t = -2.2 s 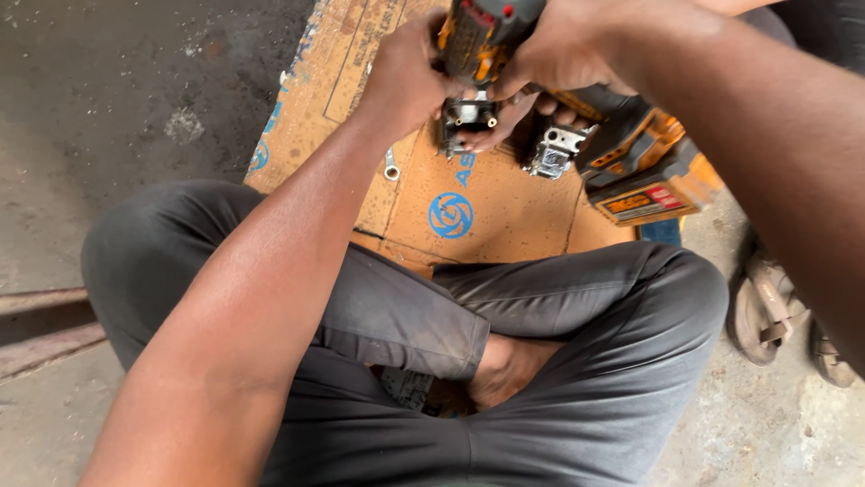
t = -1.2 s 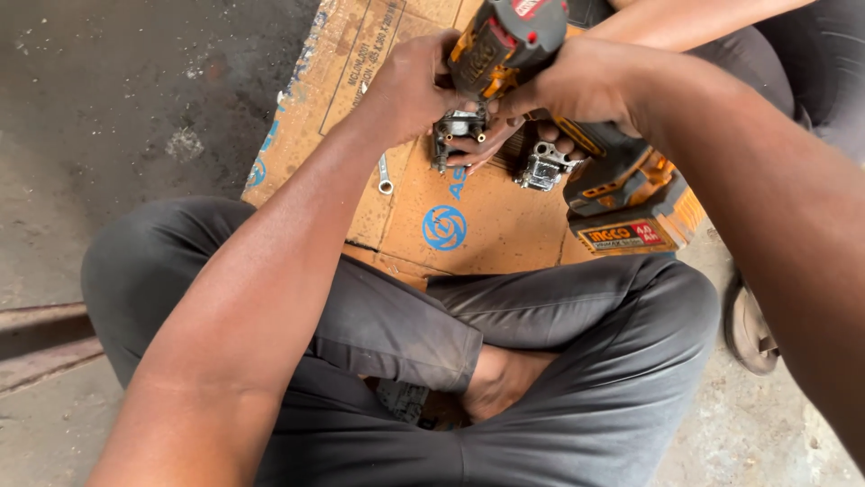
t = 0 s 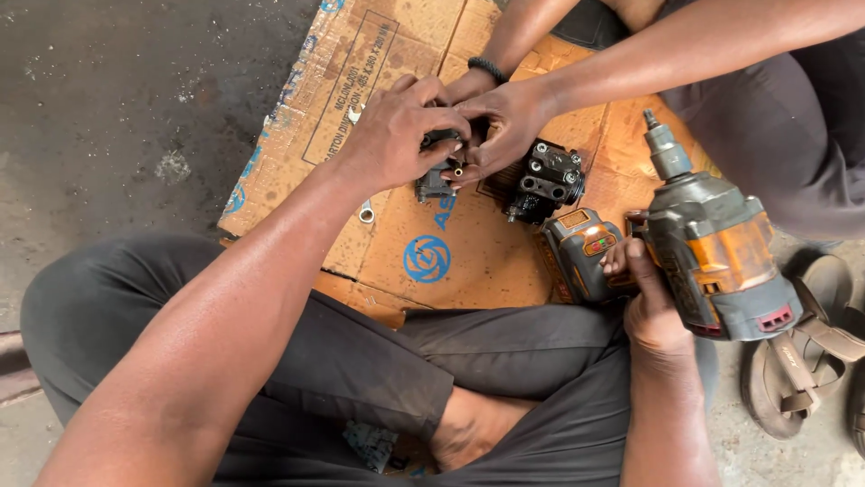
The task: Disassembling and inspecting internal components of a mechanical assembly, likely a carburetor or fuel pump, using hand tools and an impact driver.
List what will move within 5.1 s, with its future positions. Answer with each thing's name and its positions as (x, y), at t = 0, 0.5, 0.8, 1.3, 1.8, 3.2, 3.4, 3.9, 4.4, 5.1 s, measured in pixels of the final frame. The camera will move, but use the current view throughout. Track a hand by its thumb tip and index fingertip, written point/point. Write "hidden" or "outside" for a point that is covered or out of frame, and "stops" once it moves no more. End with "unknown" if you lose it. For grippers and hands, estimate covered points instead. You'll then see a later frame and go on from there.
orange and grey cordless impact driver: (683, 257) (769, 204) (730, 147) (745, 134) hidden (721, 132) stops
silver socket bit: (664, 146) (839, 68) (767, 26) (789, 20) hidden (769, 3) outside (765, 4) (770, 3) hidden
left hand: (453, 151)/(459, 139) (455, 149)/(460, 141) (445, 120)/(456, 107) (453, 121)/(453, 102) (436, 105)/(439, 98) (377, 78)/(363, 60) (366, 66)/(347, 44) (368, 65)/(349, 42) (373, 68)/(354, 43) (450, 83)/(446, 63)
right hand: (628, 243)/(634, 218) (710, 179)/(756, 153) (677, 146)/(737, 119) (768, 169)/(778, 119) unknown

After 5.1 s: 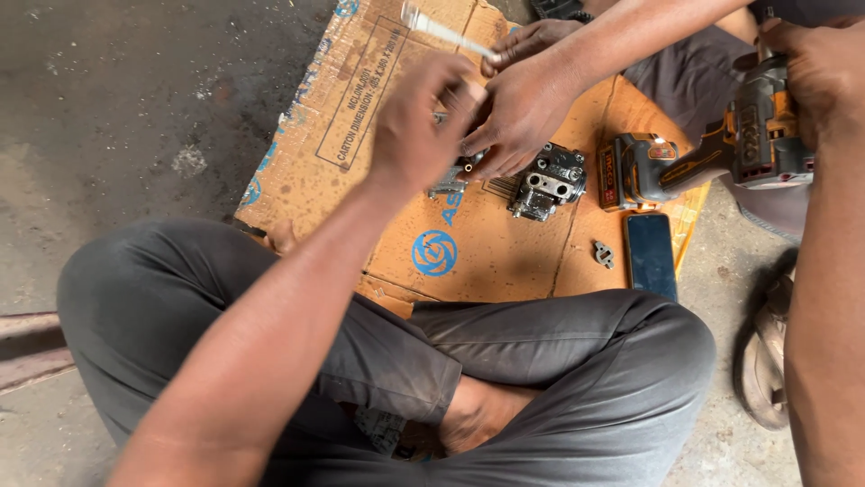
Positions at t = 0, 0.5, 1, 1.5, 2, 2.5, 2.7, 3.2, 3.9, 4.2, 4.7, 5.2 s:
silver combination wrench: (457, 38) (457, 38) (457, 38) (457, 38) (457, 38) (457, 38) (457, 38) (457, 38) (438, 25) hidden (465, 158) (516, 159)
dark metal pump body: (451, 176) (451, 176) (451, 176) (451, 176) (451, 176) (451, 176) (451, 176) (451, 176) (429, 147) (430, 141) (444, 148) (452, 151)
black pump cover plate: (445, 125) (445, 125) (445, 125) (445, 125) (445, 125) (445, 125) (445, 125) (445, 125) (430, 118) (431, 115) (441, 124) (448, 129)
left hand: (463, 88)/(460, 70) (350, 64)/(340, 57) (371, 72)/(362, 59) (379, 75)/(371, 62) (380, 79)/(373, 64) (383, 78)/(375, 61) (401, 90)/(394, 77) (403, 131)/(402, 107) (451, 177)/(439, 116) (456, 175)/(438, 115) (458, 171)/(435, 119) (461, 173)/(437, 122)
right hand: (763, 20)/(769, 38) (747, 24)/(757, 20) (751, 21)/(762, 21) (770, 18)/(779, 14) (772, 25)/(782, 12) (779, 32)/(788, 11) (795, 29)/(797, 21) (520, 53)/(547, 22) (497, 88)/(507, 86) outside/(540, 16) (513, 209)/(488, 231) (552, 188)/(538, 190)

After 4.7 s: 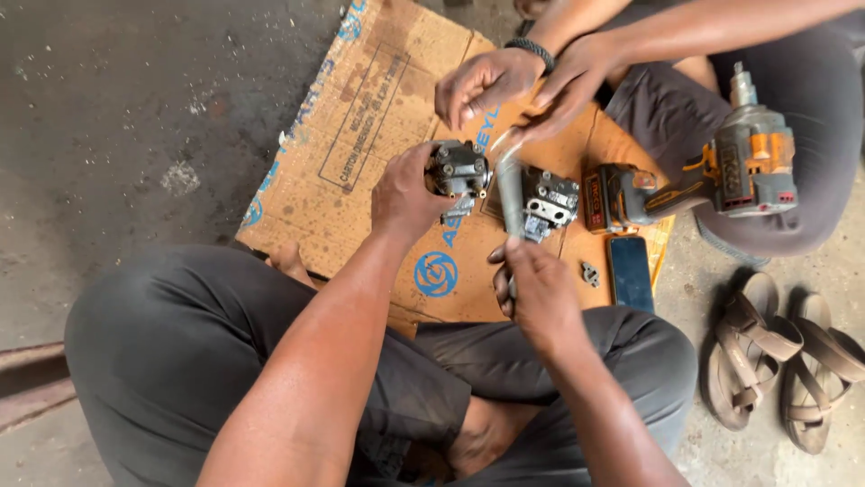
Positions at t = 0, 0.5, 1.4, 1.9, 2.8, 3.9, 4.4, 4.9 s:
silver combination wrench: (511, 210) (546, 207) (599, 202) (626, 204) (606, 194) (576, 194) (536, 187) (496, 180)
dark metal pump body: (458, 181) (462, 182) (475, 196) stops
black pump cover plate: (457, 160) (461, 162) (482, 173) stops
left hand: (462, 198)/(440, 148) (464, 200)/(441, 151) (481, 152)/(495, 152) (462, 146)/(463, 136) (479, 151)/(487, 144) (488, 146)/(482, 142) (405, 106)/(400, 103) (410, 125)/(409, 119)
right hand: (525, 240)/(499, 260) (569, 226)/(552, 225) (564, 242)/(548, 246) (584, 246)/(562, 236) (575, 237)/(553, 231) (555, 234)/(538, 229) (554, 238)/(548, 226) (532, 238)/(544, 245)

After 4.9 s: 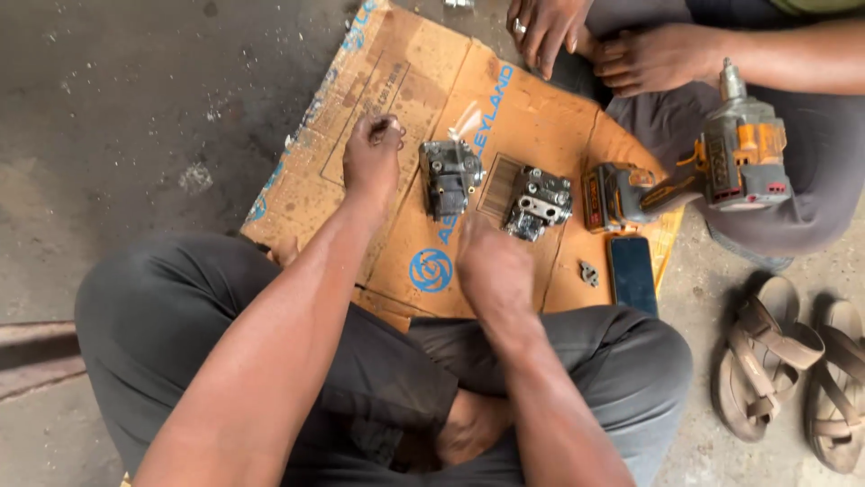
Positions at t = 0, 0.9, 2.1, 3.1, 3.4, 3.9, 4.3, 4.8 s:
silver combination wrench: (468, 169) (530, 207) (476, 241) (468, 250) stops
left hand: (397, 126)/(397, 121) (426, 143)/(432, 134) (428, 179)/(429, 149) (429, 180)/(427, 153) (428, 180)/(426, 153) (449, 177)/(439, 140) (453, 174)/(442, 143) (454, 180)/(443, 147)
right hand: (509, 228)/(520, 234) (514, 248)/(508, 254) (478, 268)/(488, 271) (475, 277)/(483, 271) (475, 274)/(483, 268) (492, 146)/(489, 137) (475, 144)/(478, 137) (459, 147)/(468, 143)

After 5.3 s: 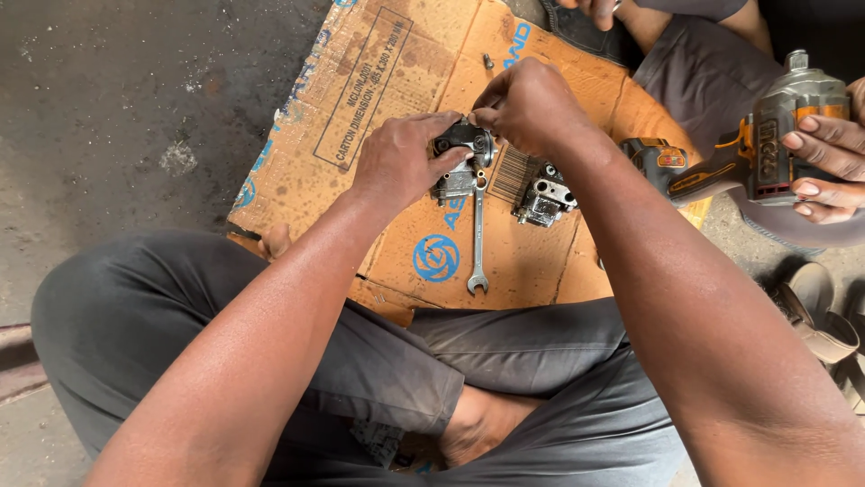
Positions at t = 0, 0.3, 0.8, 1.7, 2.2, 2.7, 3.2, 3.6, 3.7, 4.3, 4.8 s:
right hand: (479, 116)/(483, 112) (477, 124)/(477, 109) (481, 118)/(481, 103) (478, 116)/(485, 101) (476, 120)/(483, 104) (476, 118)/(486, 101) (478, 123)/(480, 99) (482, 122)/(480, 104) (487, 119)/(482, 97) (491, 119)/(469, 97) (638, 35)/outside

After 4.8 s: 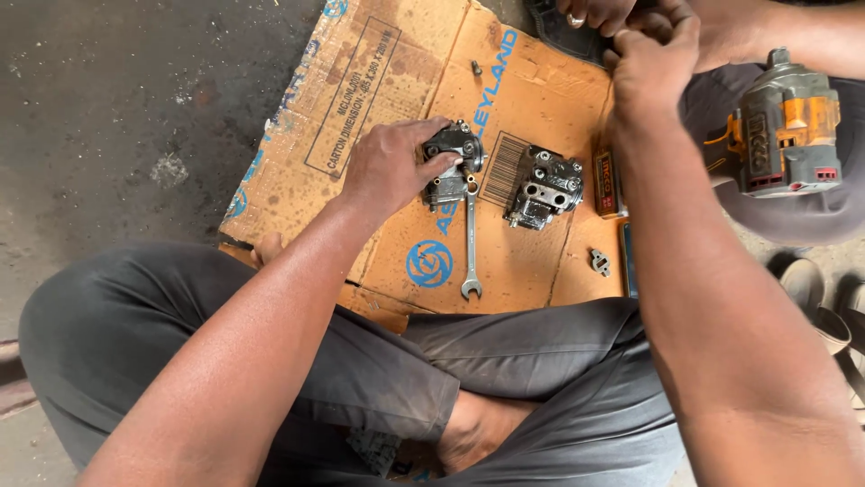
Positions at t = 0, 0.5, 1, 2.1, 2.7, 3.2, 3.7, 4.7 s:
black pump cover plate: (453, 141) (453, 136) (451, 141) (447, 138) (448, 136) (446, 130) (448, 132) (427, 91)
silver socket bit: hidden (571, 23) (493, 120) (479, 121) (476, 116) (489, 88) (538, 220) (507, 230)
left hand: (456, 161)/(446, 123) (455, 161)/(444, 122) (458, 160)/(445, 121) (459, 161)/(444, 120) (456, 158)/(442, 119) (453, 152)/(439, 116) (455, 157)/(446, 115) (440, 112)/(429, 78)
right hand: (620, 38)/(652, 3) (542, 66)/(552, 37) (487, 137)/(496, 96) (468, 139)/(467, 113) (478, 139)/(466, 118) (484, 101)/(486, 75) (541, 225)/(551, 207) (511, 233)/(519, 217)

